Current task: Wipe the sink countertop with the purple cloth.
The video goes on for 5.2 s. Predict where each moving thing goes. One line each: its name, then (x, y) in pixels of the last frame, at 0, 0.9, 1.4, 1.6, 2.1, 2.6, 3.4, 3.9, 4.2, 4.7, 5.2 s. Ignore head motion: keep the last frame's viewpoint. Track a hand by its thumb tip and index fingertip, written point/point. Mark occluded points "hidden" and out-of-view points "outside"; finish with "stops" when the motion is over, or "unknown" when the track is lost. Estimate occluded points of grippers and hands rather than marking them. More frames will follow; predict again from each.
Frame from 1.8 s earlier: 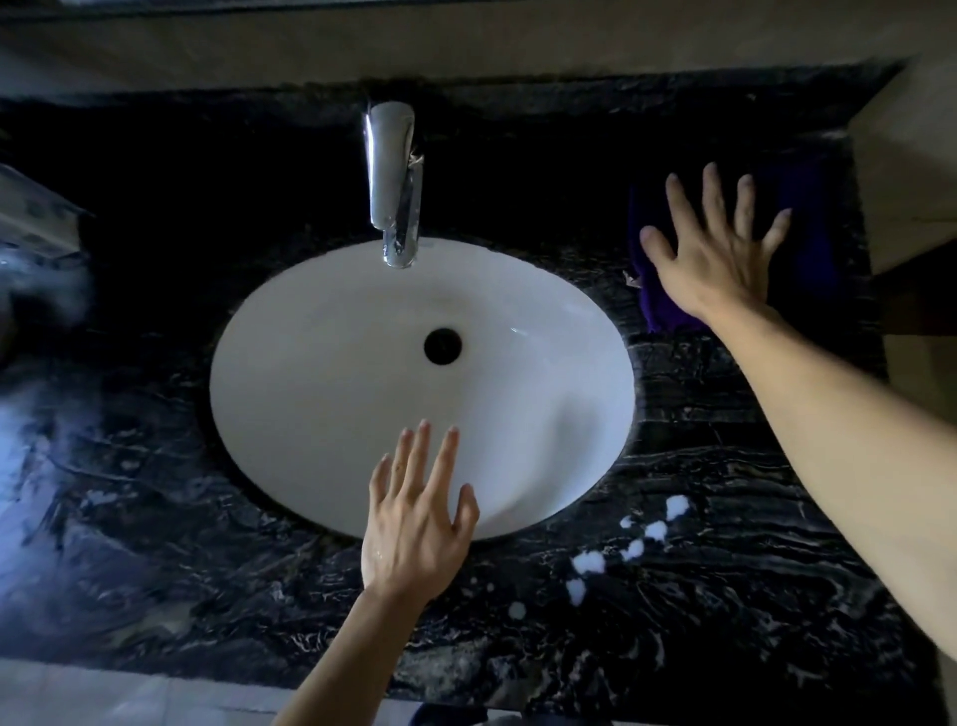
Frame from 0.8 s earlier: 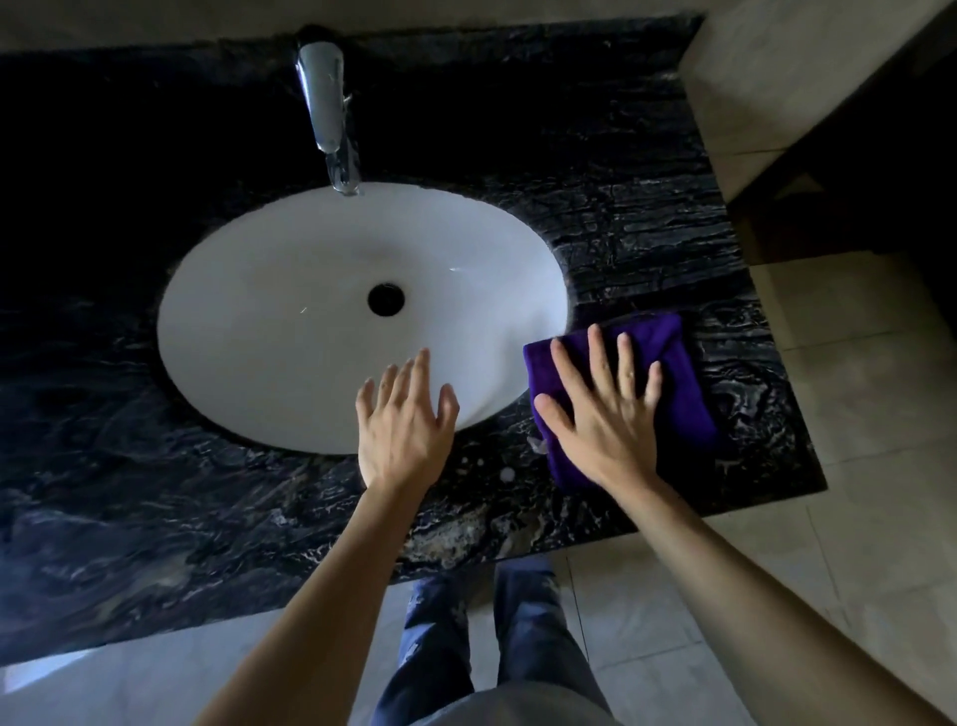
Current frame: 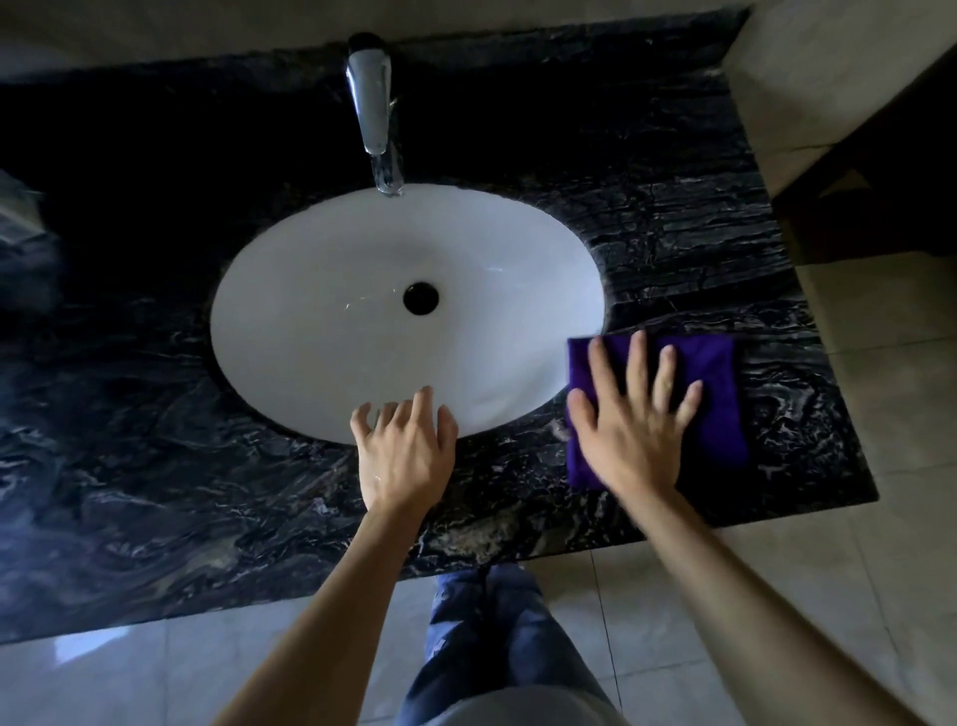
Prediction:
purple cloth: (658, 410) (539, 497) (556, 476) (637, 393) (559, 488) (609, 449) (603, 493) (656, 407) (611, 486) (439, 517) (563, 482)
left hand: (439, 412)/(426, 409) (441, 411)/(428, 411) (433, 409)/(428, 420) (433, 408)/(428, 423) (437, 408)/(429, 424) (439, 406)/(431, 424) (427, 416)/(424, 438) (427, 416)/(425, 440) (429, 419)/(428, 439) (306, 445)/(309, 447) (308, 444)/(312, 446)
right hand: (577, 399)/(602, 352) (454, 500)/(470, 445) (487, 480)/(483, 430) (569, 375)/(575, 333) (476, 501)/(477, 447) (537, 444)/(547, 393) (531, 501)/(534, 442) (590, 401)/(607, 350) (539, 495)/(539, 441) (362, 522)/(372, 460) (492, 456)/(528, 415)

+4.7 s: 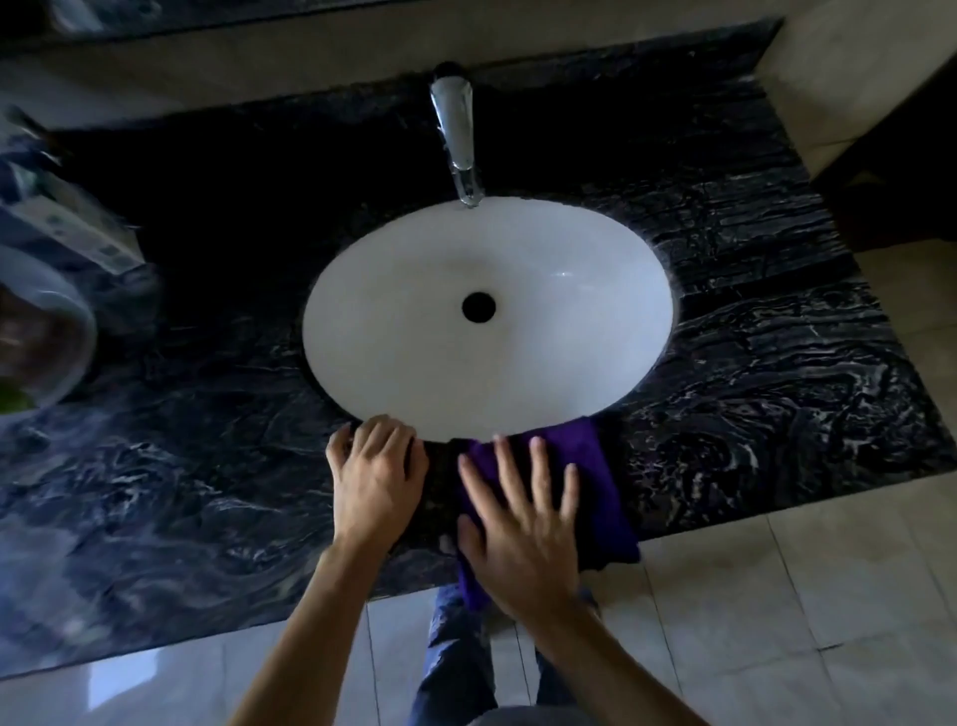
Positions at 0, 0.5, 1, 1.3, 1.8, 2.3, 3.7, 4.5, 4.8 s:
purple cloth: (541, 506) (654, 467) (661, 448) (503, 517) (585, 491) (374, 517) (215, 541) (228, 532) (243, 348)
left hand: (409, 444)/(408, 447) (410, 444)/(410, 447) (404, 441)/(409, 446) (405, 443)/(410, 445) (399, 451)/(400, 430) (157, 530)/(139, 501) (46, 571)/(22, 549) (36, 567)/(24, 548) (169, 489)/(153, 467)
right hand: (468, 515)/(473, 455) (586, 445)/(614, 405) (603, 421)/(620, 391) (434, 522)/(441, 477) (521, 480)/(547, 427) (326, 564)/(294, 506) (155, 634)/(111, 610) (168, 623)/(127, 597) (185, 379)/(178, 348)

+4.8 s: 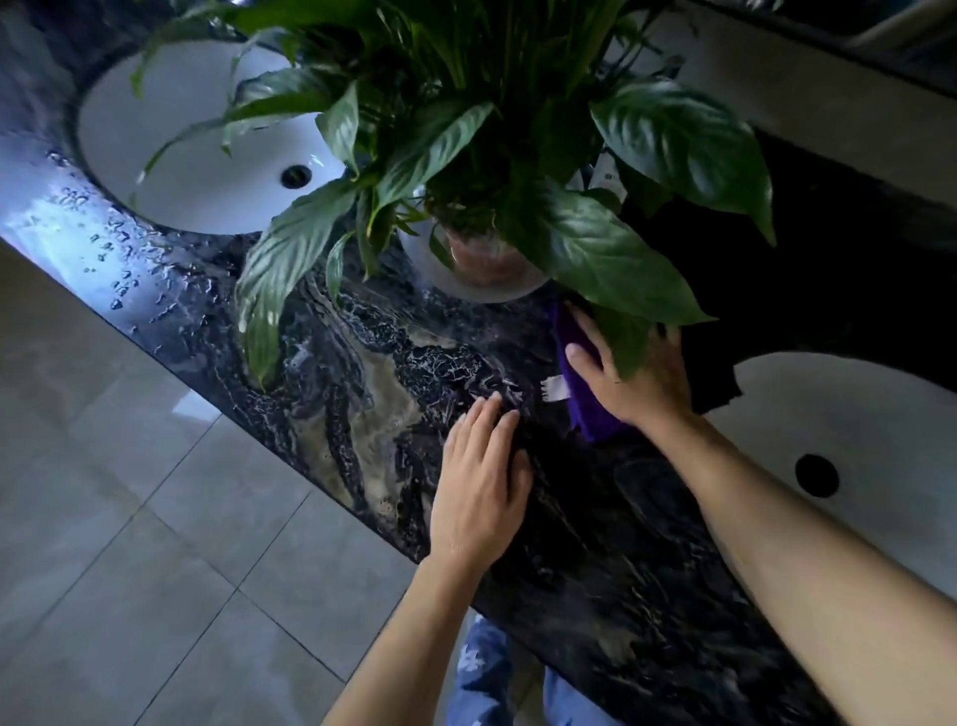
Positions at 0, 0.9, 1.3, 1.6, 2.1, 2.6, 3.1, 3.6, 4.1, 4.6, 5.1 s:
purple cloth: (636, 367) (531, 405) (687, 346) (653, 346) (605, 337) (719, 327) (685, 300) (676, 305) (813, 301) (668, 380) (880, 328)
left hand: (521, 450)/(513, 414) (526, 454)/(500, 398) (539, 453)/(517, 399) (623, 370)/(606, 325) (625, 351)/(605, 298) (634, 356)/(609, 303) (638, 354)/(604, 300) (639, 357)/(600, 308) (641, 355)/(610, 304) stops
right hand: (572, 353)/(576, 318) (470, 446)/(444, 401) (620, 336)/(621, 297) (609, 358)/(584, 315) (574, 369)/(545, 316) (656, 323)/(649, 278) (636, 297)/(625, 254) (627, 313)/(610, 270) (762, 275)/(767, 236) (611, 420)/(604, 371) (824, 300)/(835, 259)

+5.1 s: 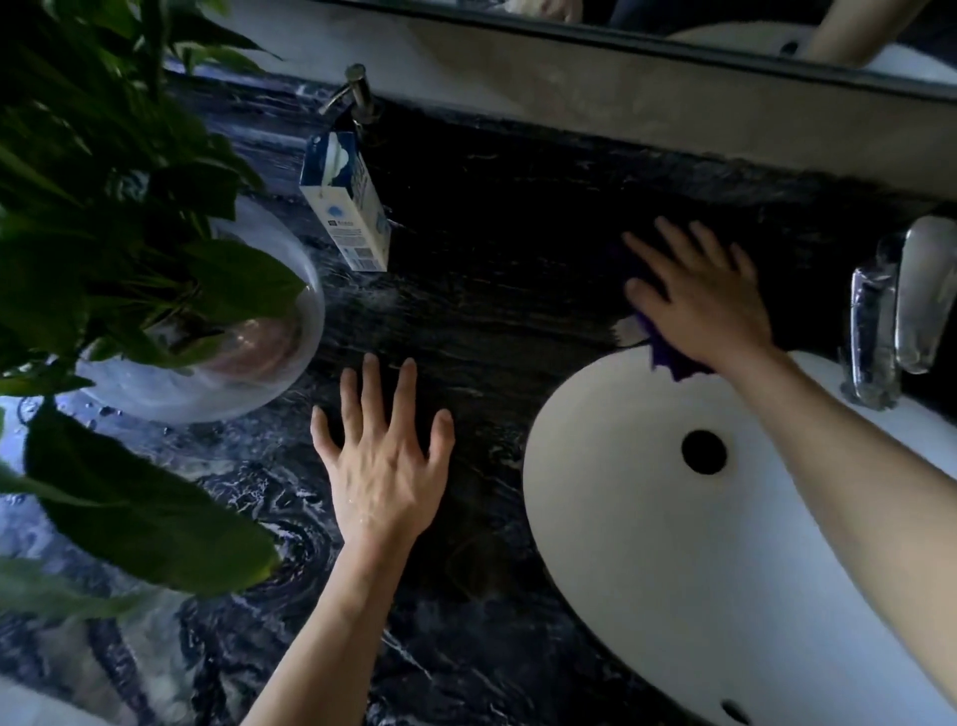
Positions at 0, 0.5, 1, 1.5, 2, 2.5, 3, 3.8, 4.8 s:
purple cloth: (695, 299) (501, 293) (709, 296) (481, 313) (401, 543) outside outside outside outside
left hand: (438, 411)/(400, 360) (439, 413)/(399, 363) (439, 412)/(399, 363) (427, 407)/(377, 360) (346, 515)/(339, 469) (537, 635)/(514, 549) outside/(609, 638) outside outside
right hand: (634, 284)/(635, 235) (441, 293)/(428, 250) (644, 277)/(654, 239) (427, 319)/(413, 270) (317, 607)/(307, 517) outside outside/(617, 699) outside outside

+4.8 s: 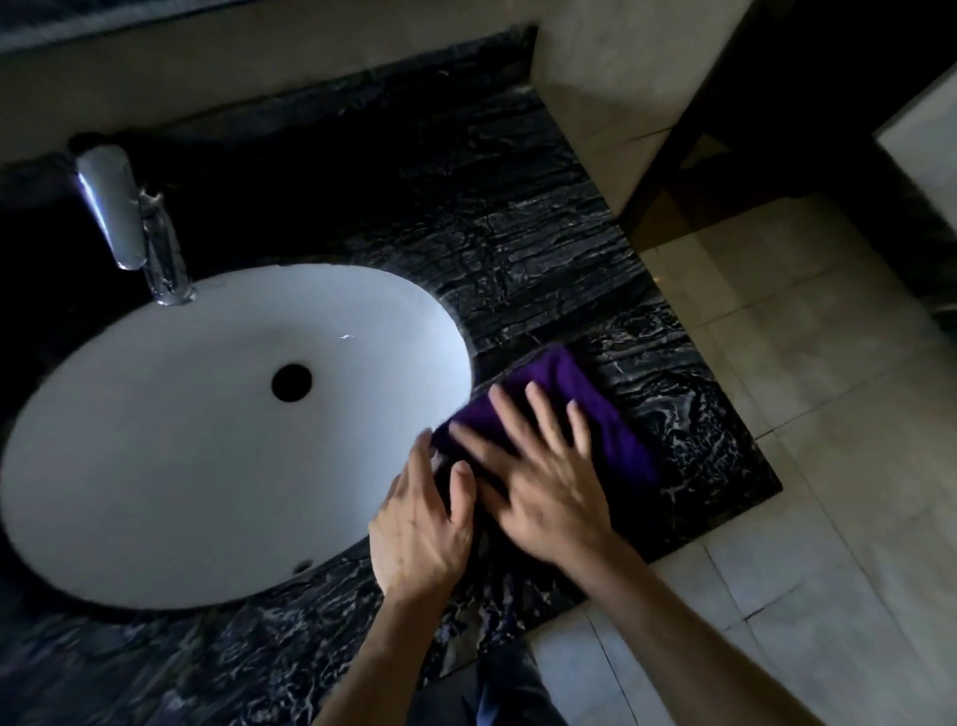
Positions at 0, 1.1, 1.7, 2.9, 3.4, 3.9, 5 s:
purple cloth: (553, 446) (580, 314) (638, 347) (522, 292) (579, 230) (618, 366) (331, 239)
left hand: (466, 464)/(433, 425) (495, 371)/(475, 376) (503, 350)/(462, 348) (491, 343)/(462, 336) (492, 295)/(465, 309) (484, 294)/(469, 302) (106, 253)/(36, 255)
right hand: (473, 477)/(463, 421) (524, 334)/(524, 285) (582, 343)/(584, 293) (476, 323)/(455, 275) (542, 224)/(534, 186) (549, 387)/(536, 336) (262, 224)/(277, 184)

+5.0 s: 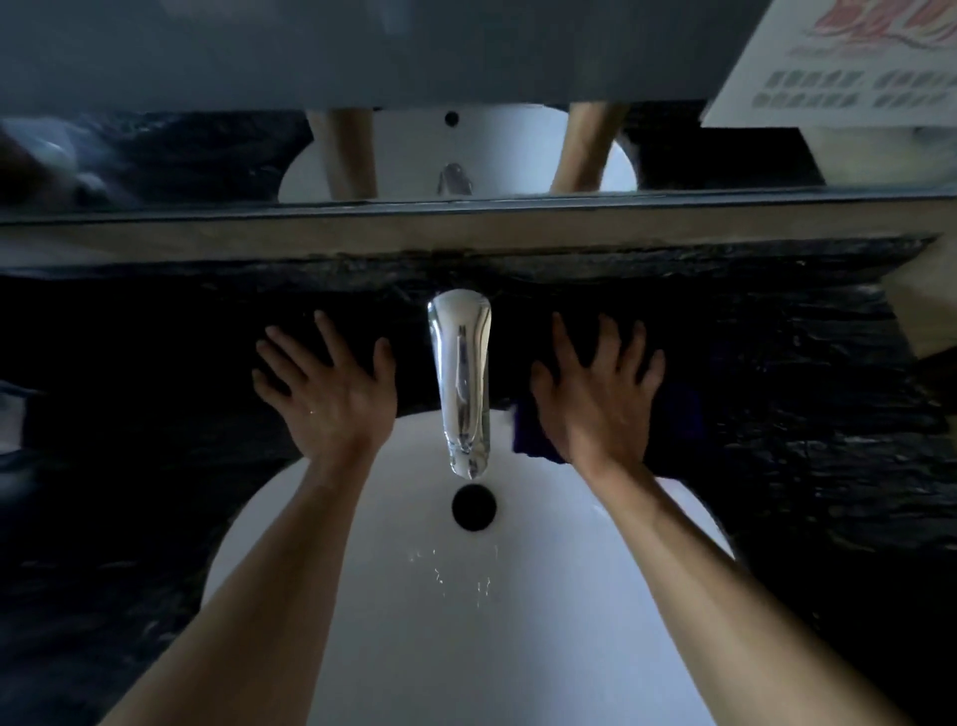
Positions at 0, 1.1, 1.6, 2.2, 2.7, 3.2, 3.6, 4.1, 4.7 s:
purple cloth: (606, 404) (764, 407) (760, 406) (638, 394) (836, 573) (718, 379) (684, 348) (772, 369) (852, 360)
left hand: (378, 348)/(314, 328) (376, 350)/(316, 323) (375, 353)/(317, 324) (375, 350)/(315, 324) (559, 425)/(509, 427) (586, 367)/(540, 392) (572, 370)/(538, 408) (580, 368)/(546, 412) (575, 371)/(547, 412)
right hand: (540, 367)/(561, 322) (717, 393)/(729, 347) (722, 401)/(722, 351) (592, 392)/(583, 349) (769, 581)/(761, 506) (652, 408)/(623, 360) (639, 381)/(598, 350) (730, 378)/(704, 327) (822, 355)/(797, 310)

